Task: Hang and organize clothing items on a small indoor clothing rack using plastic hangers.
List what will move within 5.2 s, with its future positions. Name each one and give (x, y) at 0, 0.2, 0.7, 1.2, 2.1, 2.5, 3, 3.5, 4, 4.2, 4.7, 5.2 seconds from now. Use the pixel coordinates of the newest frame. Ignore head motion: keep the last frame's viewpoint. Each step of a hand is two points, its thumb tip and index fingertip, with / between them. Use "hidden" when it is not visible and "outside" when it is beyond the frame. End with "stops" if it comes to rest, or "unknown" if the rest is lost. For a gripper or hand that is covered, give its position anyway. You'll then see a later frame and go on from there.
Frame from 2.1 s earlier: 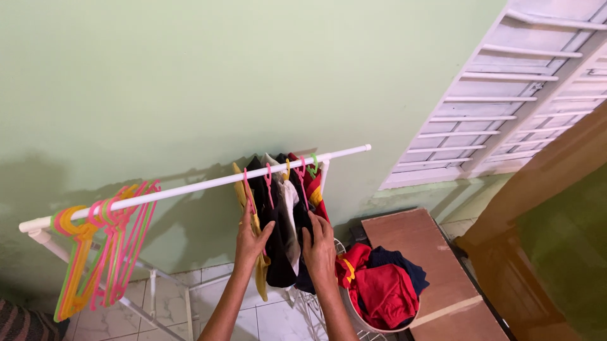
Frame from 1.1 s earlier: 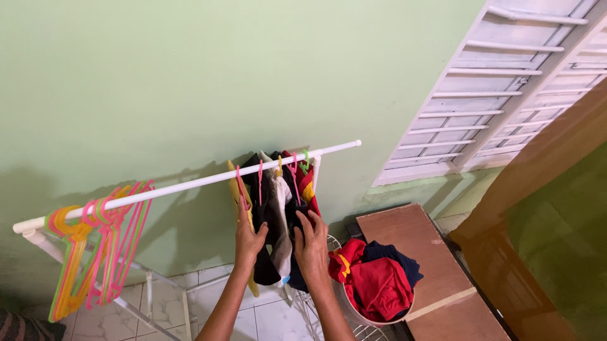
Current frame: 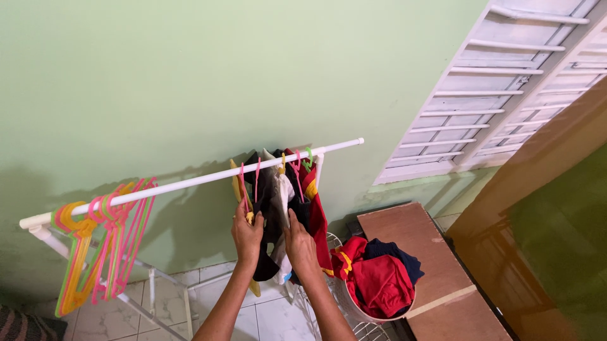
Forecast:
left hand: (261, 213)/(245, 199) (258, 213)/(243, 198) (257, 213)/(242, 197) (258, 212)/(244, 198) (257, 213)/(242, 198) (259, 212)/(244, 198) (255, 207)/(246, 198) (252, 212)/(242, 199) (255, 216)/(233, 199) (256, 220)/(233, 201) (261, 223)/(260, 209) (285, 230)/(283, 212)
right hand: (285, 228)/(292, 209) (285, 226)/(290, 207) (290, 223)/(287, 203) (292, 219)/(297, 203) (295, 219)/(301, 198) (295, 220)/(301, 198) (298, 219)/(305, 197) (298, 221)/(307, 199) (303, 224)/(314, 205) (306, 225)/(313, 210) (318, 227)/(318, 220) (332, 232)/(333, 225)

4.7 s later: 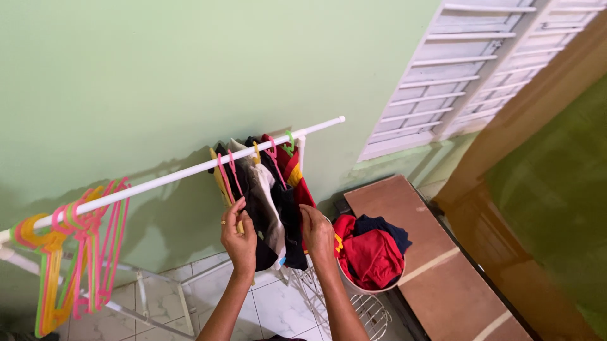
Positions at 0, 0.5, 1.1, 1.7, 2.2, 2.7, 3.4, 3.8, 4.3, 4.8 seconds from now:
left hand: (245, 213)/(242, 199) (270, 217)/(267, 200) (301, 220)/(301, 205) (327, 227)/(330, 216) (336, 232)/(337, 220) (333, 234)/(335, 222) (331, 234)/(333, 221) (333, 236)/(335, 225) (332, 238)/(334, 227) (324, 241)/(327, 228)
right hand: (303, 212)/(304, 205) (318, 215)/(318, 208) (338, 221)/(338, 215) (374, 235)/(375, 229) (392, 253)/(398, 248) (391, 264)/(407, 256) (382, 264)/(388, 262) (382, 260)/(386, 259) (376, 261)/(381, 254) (374, 256)/(375, 245)

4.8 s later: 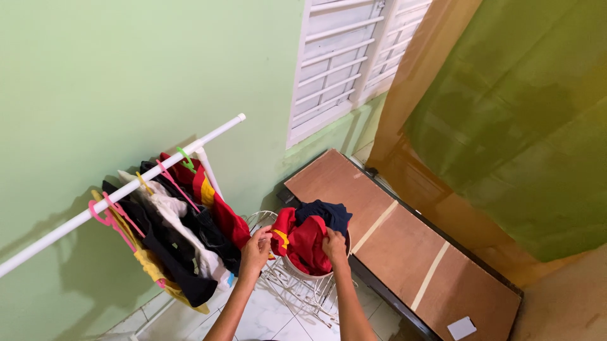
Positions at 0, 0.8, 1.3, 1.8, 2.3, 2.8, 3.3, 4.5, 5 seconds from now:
navy blue shorts: (325, 211) (324, 211) (323, 206) (331, 214) (331, 216) (322, 226) (322, 230) (323, 223) (325, 212)
red garment with yellow trim: (307, 243) (301, 257) stops
left hand: (269, 239)/(269, 225) (260, 240)/(261, 228) (264, 243)/(266, 230) (265, 247)/(268, 233) (282, 255)/(279, 238) (277, 253)/(273, 236) (291, 245)/(281, 212) (296, 205)/(295, 199) (297, 190)/(297, 181)
right hand: (326, 237)/(325, 225) (330, 221)/(327, 221) (345, 204)/(339, 204) (368, 195)/(361, 194) (355, 197)/(347, 194) (326, 218)/(326, 211) (331, 237)/(327, 219) (316, 266)/(316, 249) (328, 252)/(327, 246)

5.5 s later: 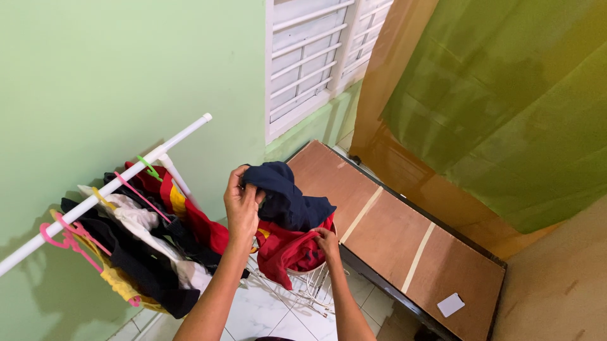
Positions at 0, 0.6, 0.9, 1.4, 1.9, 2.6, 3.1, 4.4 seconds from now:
navy blue shorts: (286, 197) (285, 198) (279, 194) (261, 210) (218, 266) (209, 293) (181, 309) (70, 340)
red garment with yellow trim: (289, 250) (301, 250) (309, 243) (319, 237) (302, 234) (293, 234) (298, 231) (298, 231)
left hand: (253, 178)/(251, 169) (249, 178)/(246, 169) (245, 178)/(241, 166) (216, 190)/(216, 182) (164, 226)/(170, 231) (192, 264)/(187, 265) (159, 282)/(157, 283) outside
right hand: (315, 235)/(312, 230) (329, 227)/(326, 222) (348, 212)/(347, 208) (357, 206)/(357, 200) (320, 211)/(319, 203) (295, 204)/(296, 196) (227, 272)/(210, 245) (92, 289)/(89, 277)

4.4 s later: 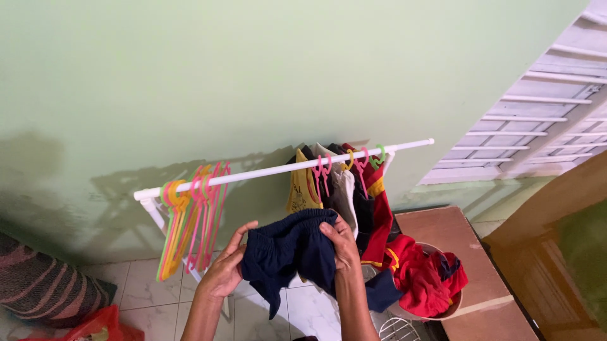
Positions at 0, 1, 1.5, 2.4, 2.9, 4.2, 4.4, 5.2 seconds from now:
navy blue shorts: (292, 252) (283, 241) (286, 249) (279, 251) (279, 254) (264, 266) (261, 266) (273, 264)
left hand: (250, 249)/(254, 223) (246, 238)/(246, 222) (264, 258)/(254, 228) (244, 251)/(241, 242) (252, 256)/(246, 242) (263, 249)/(253, 242) (263, 252)/(251, 242) (258, 266)/(252, 264)
right hand: (321, 225)/(318, 215) (311, 220)/(314, 210) (313, 222)/(316, 213) (307, 222)/(308, 214) (307, 216)/(304, 209) (285, 264)/(277, 220) (279, 252)/(277, 233) (301, 222)/(290, 209)

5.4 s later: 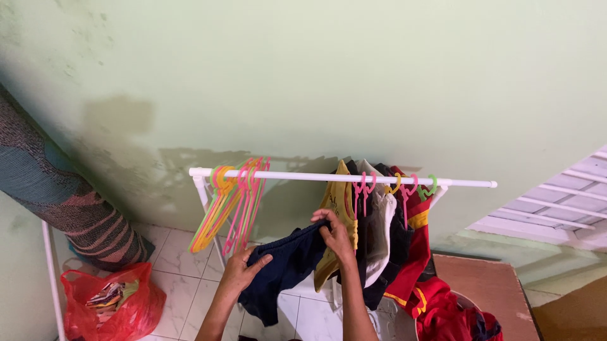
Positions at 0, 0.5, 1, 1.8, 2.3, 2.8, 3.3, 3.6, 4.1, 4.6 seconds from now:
navy blue shorts: (284, 262) (274, 271) (256, 287) (251, 290) (263, 288) (276, 283) (280, 275) (283, 272) (288, 277) (291, 281)
pink plastic hanger: (255, 201) (255, 201) (255, 201) (261, 197) (290, 195) (313, 205) (318, 222) (315, 233) (317, 239) (337, 239)
left hand: (270, 257)/(264, 253) (258, 258)/(259, 252) (245, 267)/(245, 258) (245, 269)/(249, 269) (259, 267)/(263, 266) (274, 262)/(277, 262) (282, 253)/(282, 234) (284, 245)/(281, 221) (289, 249)/(290, 238) (298, 258)/(301, 246)
right hand: (324, 229)/(316, 213) (302, 230)/(297, 225) (271, 218)/(266, 219) (261, 203)/(261, 207) (293, 200)/(291, 196) (317, 212)/(317, 205) (340, 232)/(332, 233) (339, 239)/(329, 240) (348, 237)/(335, 234) (371, 233)/(355, 233)

